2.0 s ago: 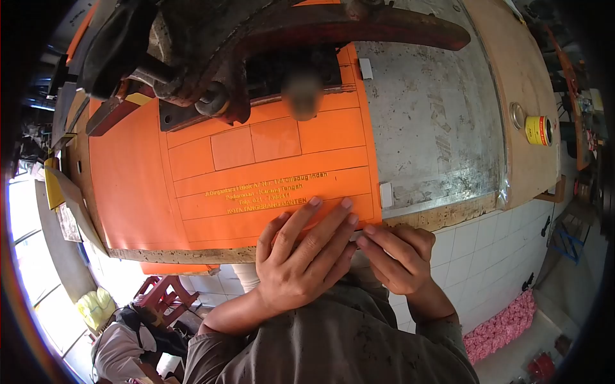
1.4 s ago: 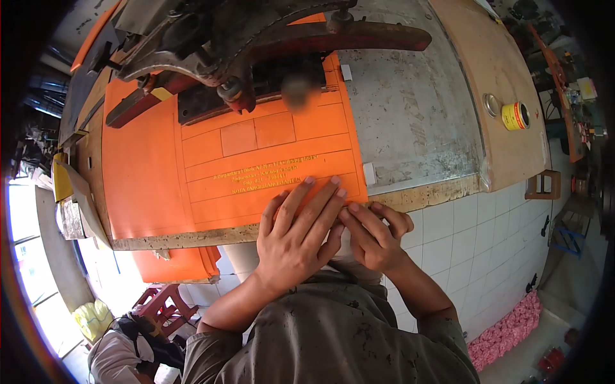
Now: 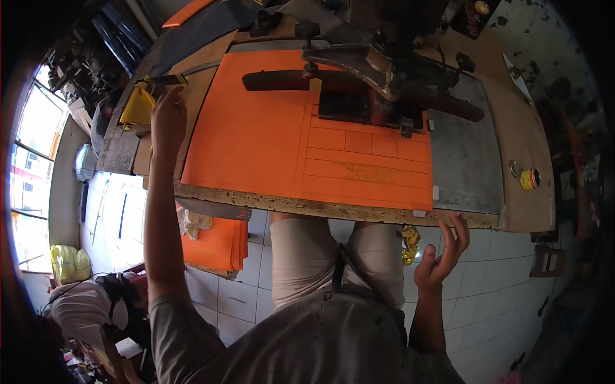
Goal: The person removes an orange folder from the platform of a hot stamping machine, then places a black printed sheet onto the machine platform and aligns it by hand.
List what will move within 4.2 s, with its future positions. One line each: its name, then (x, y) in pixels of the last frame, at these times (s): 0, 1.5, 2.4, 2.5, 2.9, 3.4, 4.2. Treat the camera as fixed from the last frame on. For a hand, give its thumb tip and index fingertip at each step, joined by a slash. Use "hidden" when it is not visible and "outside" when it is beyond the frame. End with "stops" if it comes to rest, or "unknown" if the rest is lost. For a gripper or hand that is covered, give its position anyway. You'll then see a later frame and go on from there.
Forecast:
left hand: (181, 99)/(183, 91) (347, 243)/(350, 229) (353, 237)/(356, 224) (350, 234)/(354, 222) (352, 243)/(359, 231) (355, 248)/(359, 237) (344, 257)/(356, 244)
right hand: (430, 244)/(441, 221) (368, 252)/(367, 244) (366, 245)/(368, 240) (367, 245)/(368, 239) (368, 244)/(373, 233) (368, 244)/(370, 237) (370, 255)/(370, 248)

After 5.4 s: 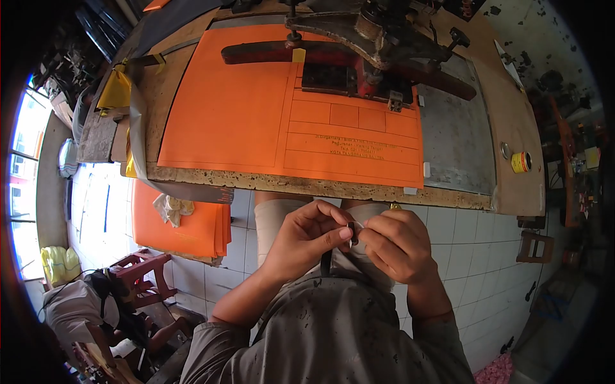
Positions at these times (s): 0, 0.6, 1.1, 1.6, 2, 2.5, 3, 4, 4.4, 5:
small grey guide tab: (354, 230) (356, 230) (339, 254) (267, 208) (245, 202) (245, 183) (239, 178) stops
left hand: (343, 235)/(346, 219) (348, 234)/(351, 224) (328, 250)/(329, 243) (261, 216)/(254, 206) (246, 212)/(237, 203) (231, 185)/(237, 169) (235, 182)/(234, 172) (231, 179)/(232, 169) (232, 180)/(231, 170) (233, 181)/(230, 180)
right hand: (370, 236)/(365, 233) (362, 235)/(362, 224) (395, 248)/(392, 238) (315, 237)/(314, 226) (257, 211)/(246, 198) (252, 190)/(250, 174) (248, 186)/(246, 168) (246, 184)/(245, 166) (245, 185)/(245, 164) (251, 191)/(243, 179)

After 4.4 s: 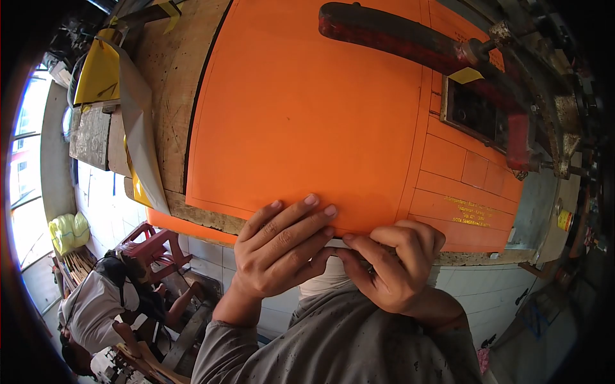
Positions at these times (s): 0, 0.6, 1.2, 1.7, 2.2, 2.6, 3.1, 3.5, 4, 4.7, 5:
small grey guide tab: (335, 243) (334, 243) (338, 254) (351, 261) hidden hidden hidden hidden hidden hidden hidden
left hand: (322, 242)/(325, 233) (323, 242)/(324, 248) (316, 242)/(321, 249) (317, 249)/(329, 245) (405, 263)/(418, 241) (411, 251)/(418, 234) (410, 252)/(418, 239) (410, 256)/(418, 242) (408, 252)/(417, 239) (407, 249)/(413, 225) (411, 252)/(407, 222)
right hand: (345, 255)/(353, 234) (350, 259)/(343, 249) (351, 266)/(346, 249) (349, 282)/(350, 263) (504, 260)/(518, 237) (502, 257)/(514, 234) (501, 259)/(513, 238) (497, 259)/(513, 240) (496, 261)/(512, 243) (502, 270)/(511, 246) (508, 280)/(514, 255)

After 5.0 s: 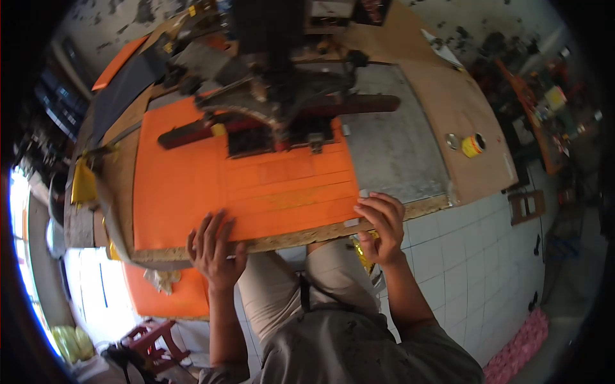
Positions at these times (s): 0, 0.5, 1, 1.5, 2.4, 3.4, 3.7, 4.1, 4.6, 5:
small yellow glue can: (473, 146) (473, 146) (473, 146) (473, 146) (453, 156) (443, 170) (443, 176) (450, 171) (367, 38) (353, 31)
round metal can lid: (453, 141) (451, 140) (490, 138) (481, 139) (461, 152) (448, 165) (452, 165) (458, 165) (369, 33) (366, 31)
left hand: (239, 239)/(228, 221) (237, 238)/(226, 219) (236, 239)/(227, 219) (236, 239)/(227, 219) (236, 239)/(226, 221) (441, 182)/(430, 155) (439, 184)/(426, 154) (422, 238)/(424, 198) (208, 261)/(172, 249) (210, 258)/(170, 252)
right hand: (359, 230)/(359, 207) (455, 148)/(457, 128) (489, 137)/(495, 129) (483, 149)/(486, 145) (454, 159)/(462, 139) (485, 111)/(458, 83) (425, 124)/(422, 104) (439, 183)/(440, 148) (360, 47)/(368, 36) (363, 44)/(362, 39)

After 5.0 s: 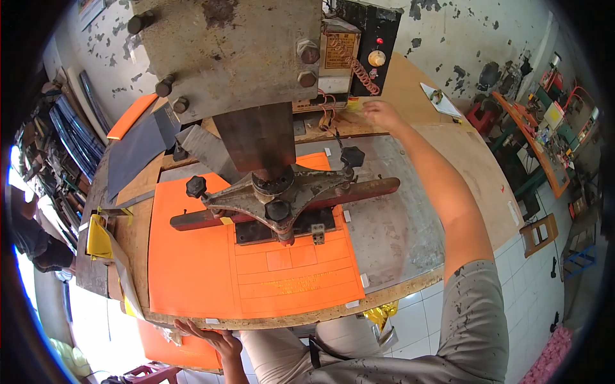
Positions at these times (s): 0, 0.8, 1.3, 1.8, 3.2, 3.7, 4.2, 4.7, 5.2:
left hand: (223, 328)/(185, 320) (220, 331)/(188, 319) (218, 329)/(189, 318) (218, 328)/(190, 318) (235, 334)/(213, 313) (231, 336)/(214, 315) stops
right hand: (364, 114)/(362, 108) (420, 288)/(421, 266) (421, 292)/(423, 268) (420, 292)/(423, 268) (338, 326)/(346, 302) stops

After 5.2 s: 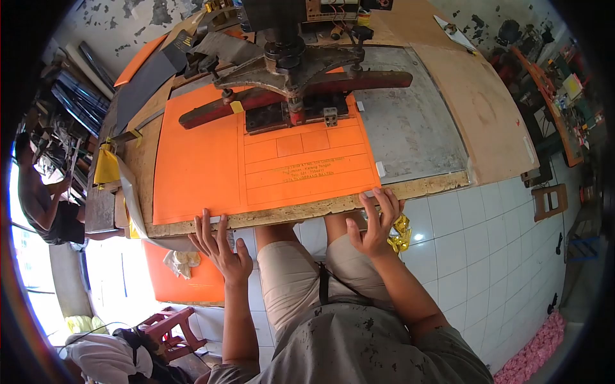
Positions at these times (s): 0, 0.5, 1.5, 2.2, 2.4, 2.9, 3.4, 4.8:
left hand: (237, 237)/(222, 214) (238, 238)/(222, 215) (241, 237)/(216, 216) (245, 237)/(222, 212) (305, 203)/(284, 168) (326, 186)/(298, 142) (316, 206)/(303, 182) (311, 203)/(302, 187)
right hand: (350, 220)/(361, 196) (351, 220)/(363, 195) (355, 221)/(366, 196) (360, 230)/(368, 201) (360, 230)/(367, 201) (360, 229)/(368, 202) (365, 234)/(372, 207) outside

